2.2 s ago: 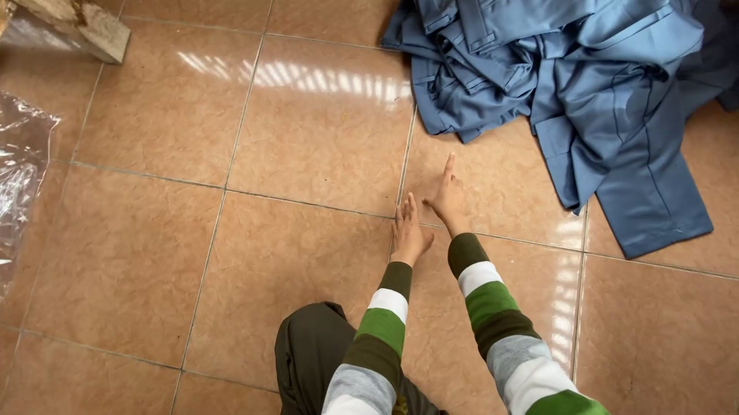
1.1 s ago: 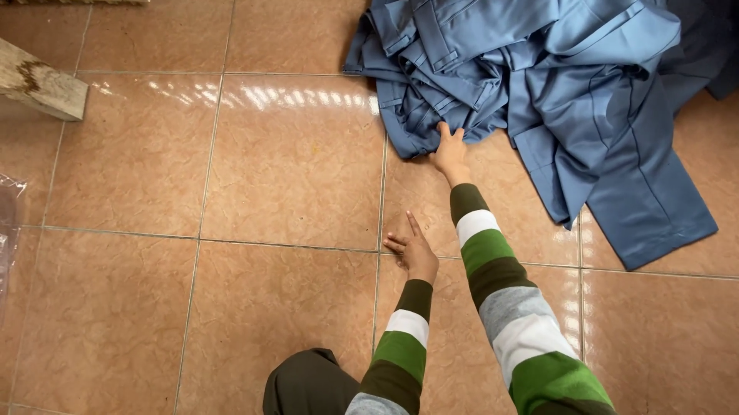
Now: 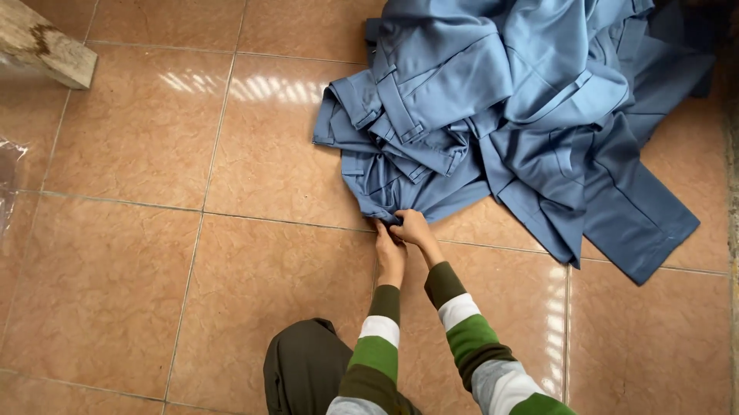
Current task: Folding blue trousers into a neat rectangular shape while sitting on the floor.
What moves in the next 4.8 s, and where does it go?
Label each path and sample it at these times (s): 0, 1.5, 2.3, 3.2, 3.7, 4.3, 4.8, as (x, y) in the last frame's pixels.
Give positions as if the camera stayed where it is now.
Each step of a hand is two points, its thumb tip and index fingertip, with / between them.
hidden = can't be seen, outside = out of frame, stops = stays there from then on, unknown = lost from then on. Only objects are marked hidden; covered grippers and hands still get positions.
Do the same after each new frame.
blue trousers: (450, 67) (384, 141) (220, 290) outside outside outside outside
pile of blue trousers: (531, 150) (305, 273) stops
left hand: (398, 238)/(378, 218) (312, 227)/(300, 225) (108, 364)/(83, 377) outside outside outside outside
right hand: (394, 224)/(394, 221) (312, 203)/(322, 203) (303, 245)/(334, 205) outside outside outside outside

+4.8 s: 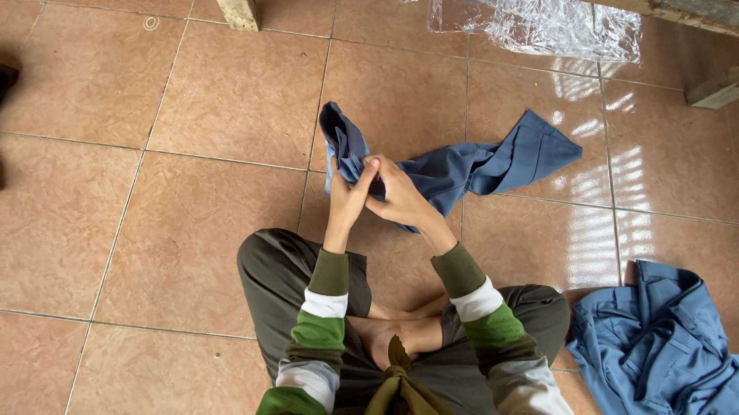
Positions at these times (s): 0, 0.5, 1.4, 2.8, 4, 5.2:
blue trousers: (427, 173) (411, 172) (402, 167) (413, 169) (355, 169) (335, 157)
left hand: (382, 163)/(357, 152) (333, 149)/(319, 138) (319, 127)/(307, 107) (302, 186)/(291, 188) (316, 196)/(295, 177) (374, 197)/(356, 178)
right hand: (363, 199)/(361, 162) (398, 203)/(405, 178) (385, 223)/(417, 177) (489, 220)/(489, 207) (422, 242)/(424, 225) (451, 186)/(461, 168)

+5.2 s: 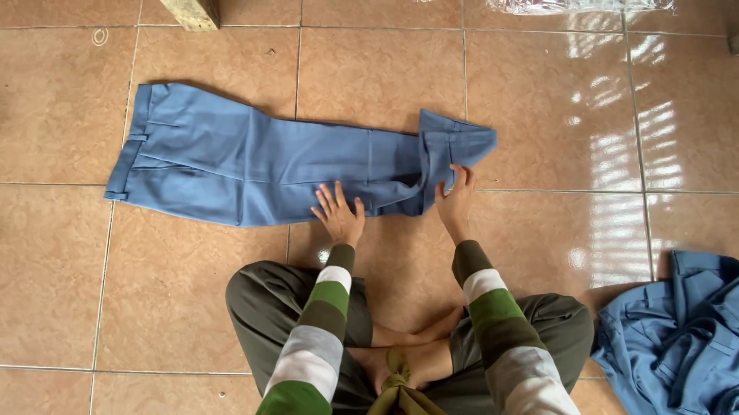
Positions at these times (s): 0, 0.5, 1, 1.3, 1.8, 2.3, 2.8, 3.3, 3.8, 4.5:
left hand: (357, 200)/(335, 181) (363, 206)/(348, 187) (368, 209)/(350, 189) (364, 208)/(347, 188) (362, 209)/(346, 189) (358, 211)/(348, 191) (347, 194)/(329, 172) (347, 192)/(321, 169) stops
right hand: (438, 184)/(448, 164) (417, 177)/(433, 160) (506, 207)/(513, 197) (414, 154)/(430, 150) (431, 149)/(438, 145) (498, 197)/(506, 206) (483, 192)/(507, 180) (474, 193)/(491, 174) (361, 187)/(362, 164) (511, 188)/(529, 194)

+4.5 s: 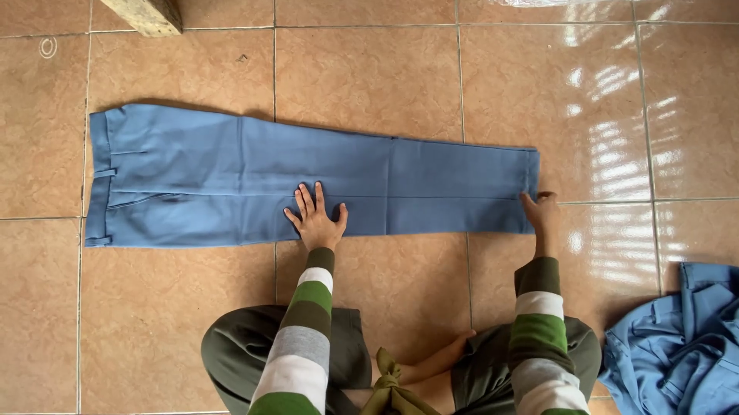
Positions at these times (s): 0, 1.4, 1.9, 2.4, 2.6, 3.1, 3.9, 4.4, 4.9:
blue trousers: (306, 182) (353, 178) (375, 182) (365, 183) (360, 182) (342, 183) (332, 183) stops
left hand: (342, 205)/(317, 182) (357, 219)/(338, 193) (349, 227)/(336, 201) (346, 229)/(334, 201) (344, 229)/(332, 201) (343, 229)/(331, 203) (343, 227)/(327, 200) (345, 225)/(346, 208) (345, 223)/(342, 207)
right hand: (519, 189)/(538, 194) (496, 185)/(514, 177) (520, 186)/(537, 172) (475, 186)/(494, 174) (467, 188)/(486, 175) (408, 191)/(425, 178) (337, 206)/(358, 179) (369, 200)/(373, 176) (454, 178)/(473, 156)

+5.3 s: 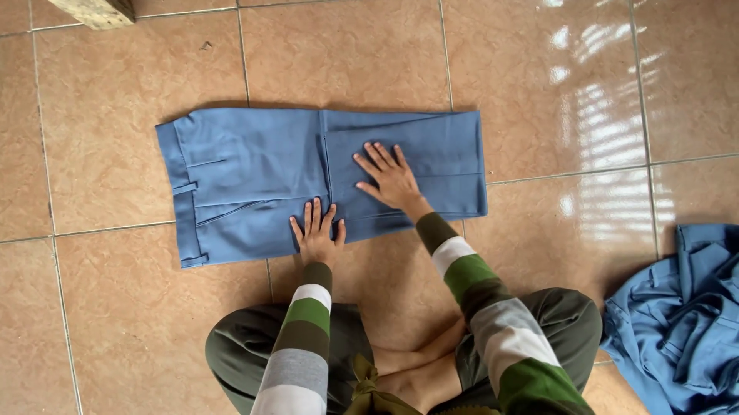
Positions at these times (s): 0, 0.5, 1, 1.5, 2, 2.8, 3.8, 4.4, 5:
blue trousers: (323, 179) (330, 176) (330, 175) (334, 172) (348, 171) (406, 160) (379, 162) (364, 161) (357, 157)
left hand: (340, 220)/(335, 205) (343, 219)/(336, 203) (340, 219)/(333, 202) (342, 217)/(334, 199) (341, 219)/(325, 197) (343, 219)/(322, 195) (345, 218)/(326, 194) (346, 220)/(324, 195) (342, 217)/(307, 200)
right hand: (359, 185)/(357, 154) (446, 139)/(464, 118) (365, 198)/(369, 167) (470, 172)/(490, 170) (488, 168)/(496, 164) (543, 162)/(554, 151) (431, 160)/(441, 148) (341, 170)/(346, 157) (299, 176)/(301, 158)

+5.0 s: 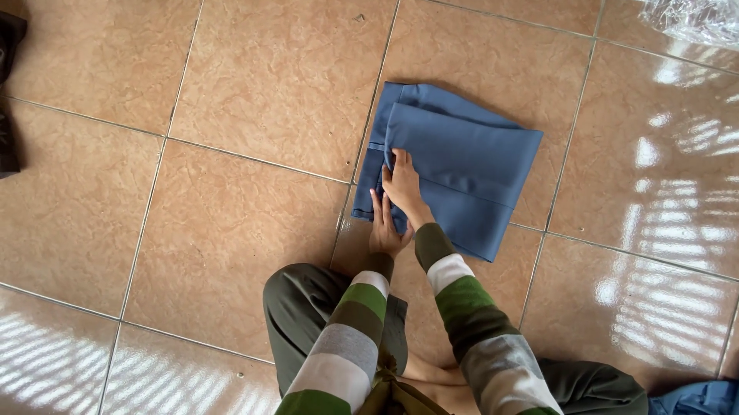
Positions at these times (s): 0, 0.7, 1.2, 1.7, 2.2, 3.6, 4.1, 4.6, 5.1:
blue trousers: (447, 169) (436, 168) (461, 190) (463, 195) (467, 193) (466, 190) (473, 194) (481, 193) (475, 194)
left hand: (410, 221)/(385, 193) (401, 209)/(388, 186) (409, 209)/(399, 195) (406, 201)/(398, 178) (431, 210)/(424, 183) (432, 209)/(426, 182) (441, 211)/(432, 179) (462, 235)/(451, 205) (457, 242)/(438, 209)
right hand: (385, 168)/(392, 152) (434, 195)/(452, 172) (463, 213)/(478, 189) (505, 224)/(527, 202) (492, 212)/(514, 193) (469, 179)/(477, 155) (502, 173)/(523, 156) (500, 222)/(511, 242) (497, 220)/(522, 221)

